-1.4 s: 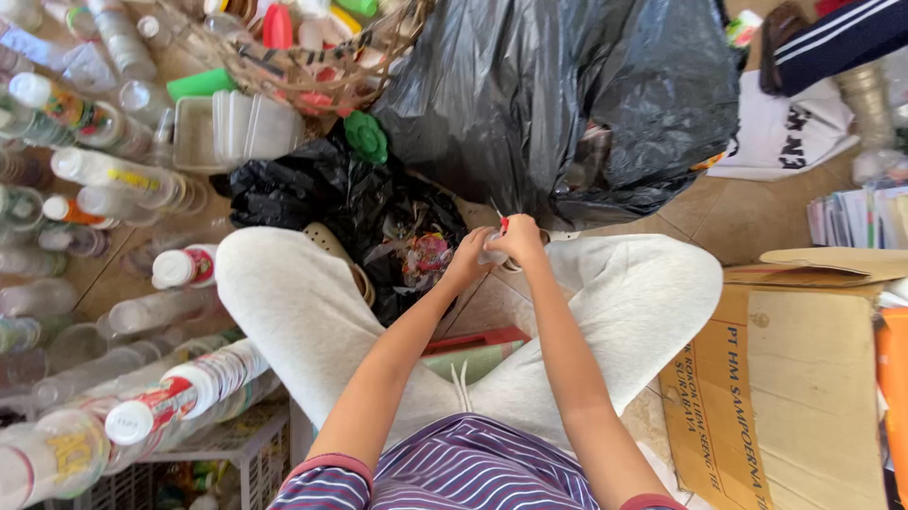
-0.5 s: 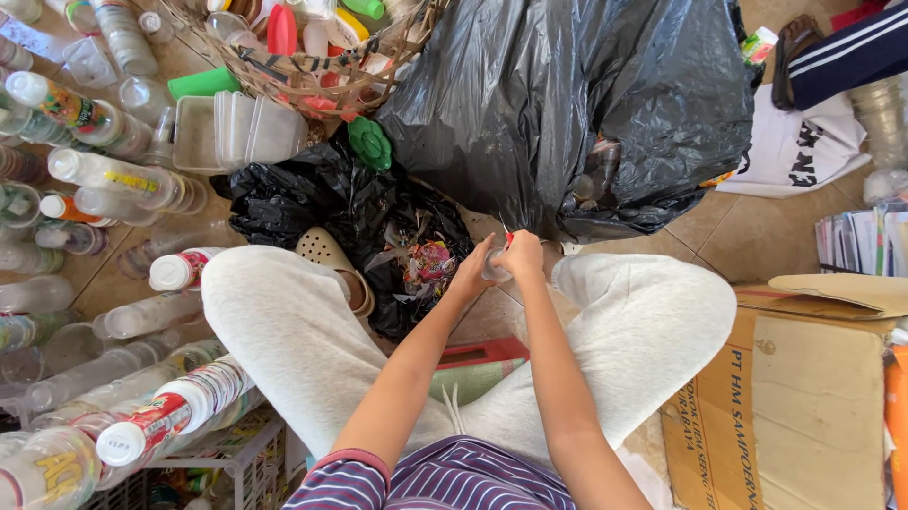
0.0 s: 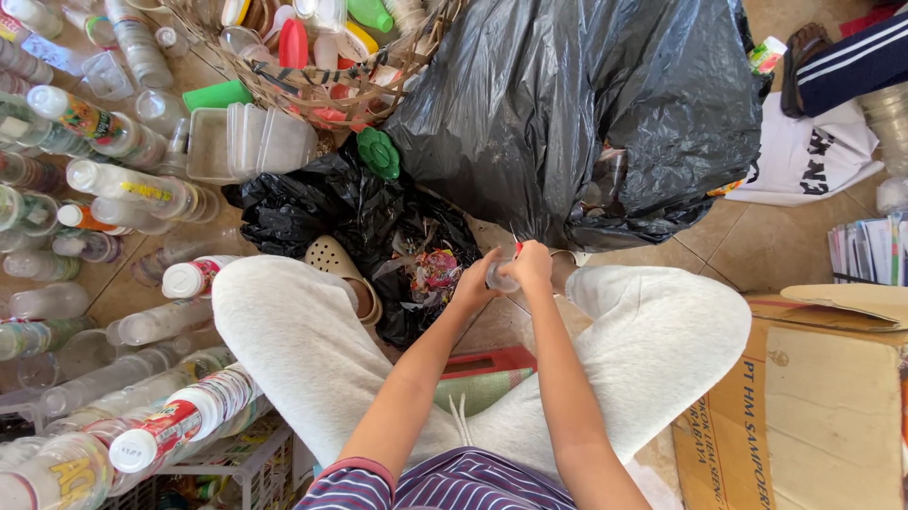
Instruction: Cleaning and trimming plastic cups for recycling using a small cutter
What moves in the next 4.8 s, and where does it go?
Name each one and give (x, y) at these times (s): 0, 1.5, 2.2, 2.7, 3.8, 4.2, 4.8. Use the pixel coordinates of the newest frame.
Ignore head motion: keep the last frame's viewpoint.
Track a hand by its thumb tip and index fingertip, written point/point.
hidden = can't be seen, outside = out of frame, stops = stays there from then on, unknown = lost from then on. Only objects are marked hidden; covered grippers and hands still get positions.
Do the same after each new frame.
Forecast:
red utility cutter: (518, 248) (526, 252) (557, 264) (524, 272) (504, 278) (514, 269) (496, 263)
clear plastic cup: (504, 275) (504, 282) (501, 226) (444, 255) (435, 275) (425, 268) (438, 272)
clear plastic cup: hidden hidden (482, 221) (444, 251) (439, 276) (431, 266) (444, 273)
left hand: (502, 296)/(499, 246) (487, 288)/(488, 245) (496, 285)/(493, 189) (468, 284)/(449, 227) (442, 312)/(439, 258) (428, 297)/(429, 244) (436, 294)/(447, 244)
right hand: (504, 278)/(516, 269) (514, 282)/(525, 271) (537, 244)/(567, 255) (477, 272)/(514, 286) (463, 304)/(494, 300) (472, 268)/(502, 281) (469, 262)/(488, 274)

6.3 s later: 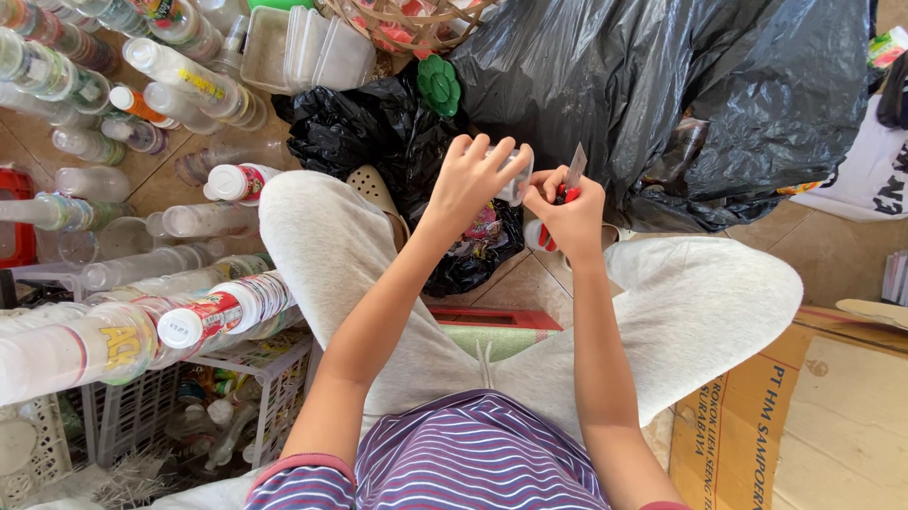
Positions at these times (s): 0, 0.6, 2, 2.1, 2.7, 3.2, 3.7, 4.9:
red utility cutter: (565, 194) (576, 192) (570, 224) (568, 232) (590, 259) (560, 255) (542, 217) (587, 205)
clear plastic cup: (508, 176) (517, 184) (504, 210) (506, 218) (478, 214) (471, 213) (494, 224) (547, 203)
clear plastic cup: (514, 177) (520, 185) (503, 196) (503, 201) (484, 216) (483, 209) (499, 211) (511, 212)
left hand: (493, 158)/(523, 144) (477, 177)/(517, 159) (502, 185)/(528, 158) (506, 173)/(529, 165) (489, 244)/(491, 258) (501, 192)/(517, 206) (506, 196)/(513, 179) (514, 265)/(541, 209)
right hand: (525, 193)/(551, 210) (534, 197)/(556, 202) (501, 228)/(548, 229) (499, 235)/(552, 236) (535, 232)/(550, 225) (541, 213)/(543, 222) (523, 191)/(529, 203) (547, 188)/(557, 183)

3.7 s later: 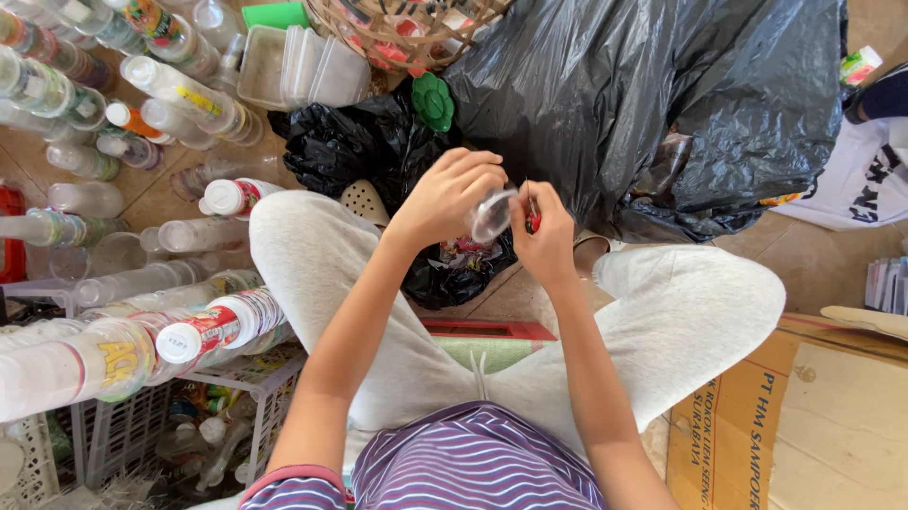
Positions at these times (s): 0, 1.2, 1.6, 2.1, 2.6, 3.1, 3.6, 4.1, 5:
red utility cutter: (533, 220) (577, 210) (596, 201) (610, 234) (605, 178) (550, 225) (559, 226) (613, 230) hidden
clear plastic cup: (487, 213) (529, 201) (530, 179) (553, 240) stops
clear plastic cup: (492, 215) (504, 217) (461, 183) (455, 158) (486, 164) (487, 208) (499, 214) (505, 216) (512, 175)
left hand: (499, 201)/(504, 184) (508, 268)/(533, 214) (456, 203)/(500, 163) (487, 193)/(471, 159) (499, 190)/(469, 139) (493, 223)/(475, 176) (490, 200)/(521, 180) (493, 177)/(530, 207) (482, 199)/(496, 135)
right hand: (514, 195)/(521, 206) (538, 195)/(547, 190) (551, 207)/(560, 162) (556, 253)/(584, 224) (576, 170)/(599, 175) (531, 225)/(530, 174) (538, 230)/(534, 181) (549, 208)/(537, 175) (570, 176)/(547, 154)

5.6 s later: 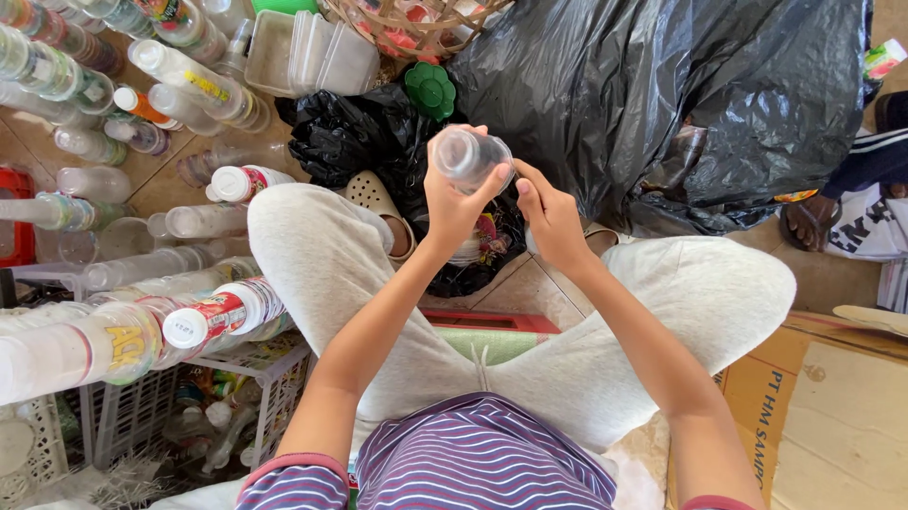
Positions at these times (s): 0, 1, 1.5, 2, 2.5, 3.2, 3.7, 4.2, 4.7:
red utility cutter: hidden (546, 229) (537, 224) (535, 196) (492, 222) (495, 218) (497, 202) (514, 206) hidden
clear plastic cup: (472, 160) (442, 174) (433, 172) (378, 139) (347, 132) (348, 117) (355, 116) (360, 117) (333, 120)
tall stack of clear cups: (456, 148) (456, 148) (456, 148) (456, 148) (433, 113) (433, 111) (433, 97) (434, 120) (430, 118)
left hand: (509, 167)/(467, 129) (460, 160)/(437, 155) (450, 165)/(402, 153) (374, 129)/(353, 114) (329, 115)/(332, 113) (327, 98)/(340, 96) (335, 99)/(347, 95) (340, 102)/(352, 95) (309, 107)/(323, 101)
right hand: (526, 181)/(508, 160) (491, 210)/(487, 156) (487, 199)/(490, 145) (502, 174)/(513, 188) (453, 190)/(490, 185) (463, 205)/(494, 176) (466, 234)/(482, 193) (483, 244)/(482, 203) (449, 202)/(483, 183)

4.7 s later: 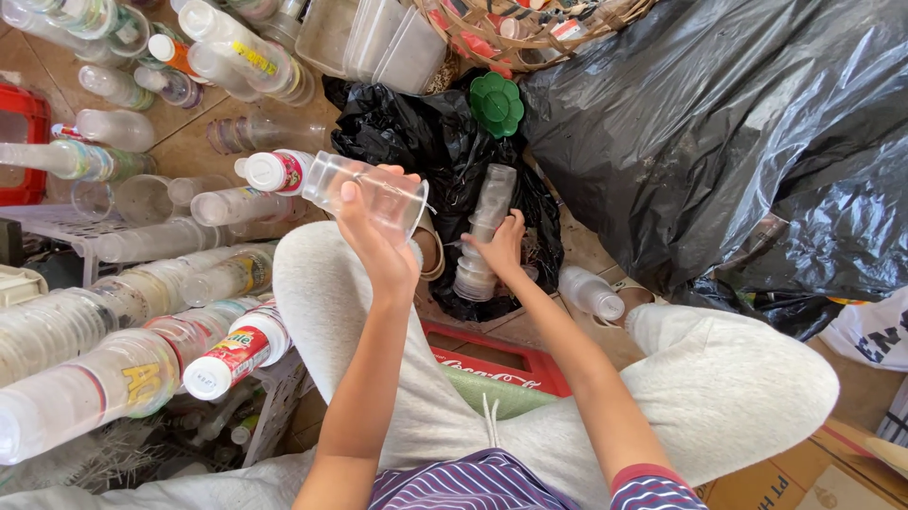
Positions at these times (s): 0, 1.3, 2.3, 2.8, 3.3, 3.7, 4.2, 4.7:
red utility cutter: hidden (534, 224) (604, 226) (620, 213) (691, 227) (663, 262) (644, 259) (629, 257)
clear plastic cup: (366, 195) (331, 192) (477, 194) (498, 196) (590, 188) (556, 196) (537, 224) (548, 209)
tall stack of clear cups: (485, 234) (506, 273) (819, 406) outside hidden hidden outside (794, 323)
left hand: (342, 186)/(357, 165) (303, 181)/(323, 158) (464, 179)/(489, 150) (481, 188)/(501, 134) (584, 166)/(607, 166) (553, 175)/(572, 188) (530, 202)/(544, 210) (553, 189)/(557, 198)
right hand: (461, 236)/(500, 220) (495, 214)/(535, 200) (660, 189)/(638, 164) (655, 173)/(659, 197) (723, 194)/(752, 172) (625, 251)/(678, 208) (588, 254)/(638, 250) (594, 257)/(631, 251)

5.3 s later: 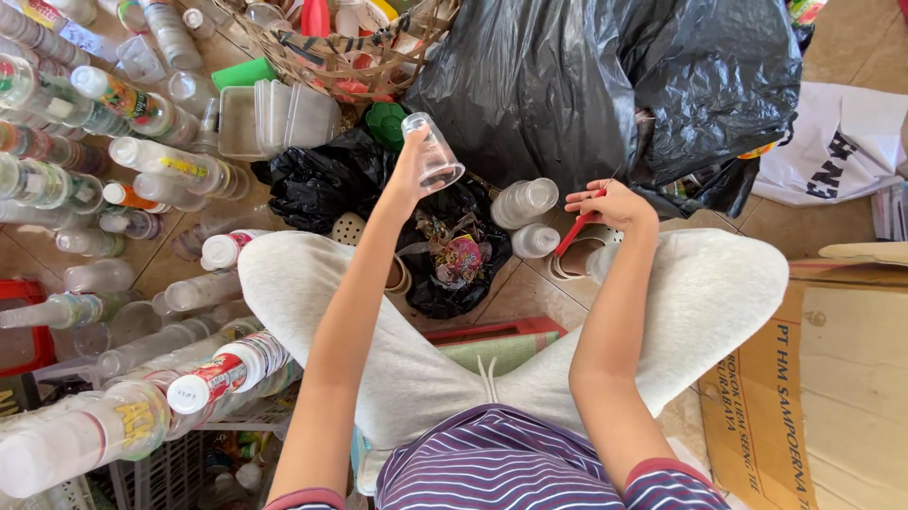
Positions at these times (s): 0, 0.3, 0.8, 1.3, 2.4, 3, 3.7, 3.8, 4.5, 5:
red utility cutter: (577, 224) (587, 202) (550, 171) (504, 219) (525, 223) (482, 213) (470, 203) stops
clear plastic cup: (431, 153) (443, 189) (477, 228) (426, 182) (442, 186) (390, 175) (392, 172) (389, 179) (392, 195) (391, 201)
left hand: (425, 123)/(433, 139) (435, 168)/(460, 163) (468, 200)/(509, 197) (395, 163)/(440, 165) (424, 155)/(455, 166) (386, 154)/(379, 141) (391, 169)/(355, 148) (388, 171)/(351, 149) (373, 185)/(365, 161) (378, 192)/(361, 166)
right hand: (583, 214)/(591, 185) (586, 217)/(591, 159) (538, 167)/(536, 138) (458, 249)/(460, 184) (477, 206)/(465, 179) (465, 221)/(473, 216) (461, 202)/(461, 155) (461, 207)/(459, 161) (452, 216)/(438, 184) (452, 208)/(441, 166)

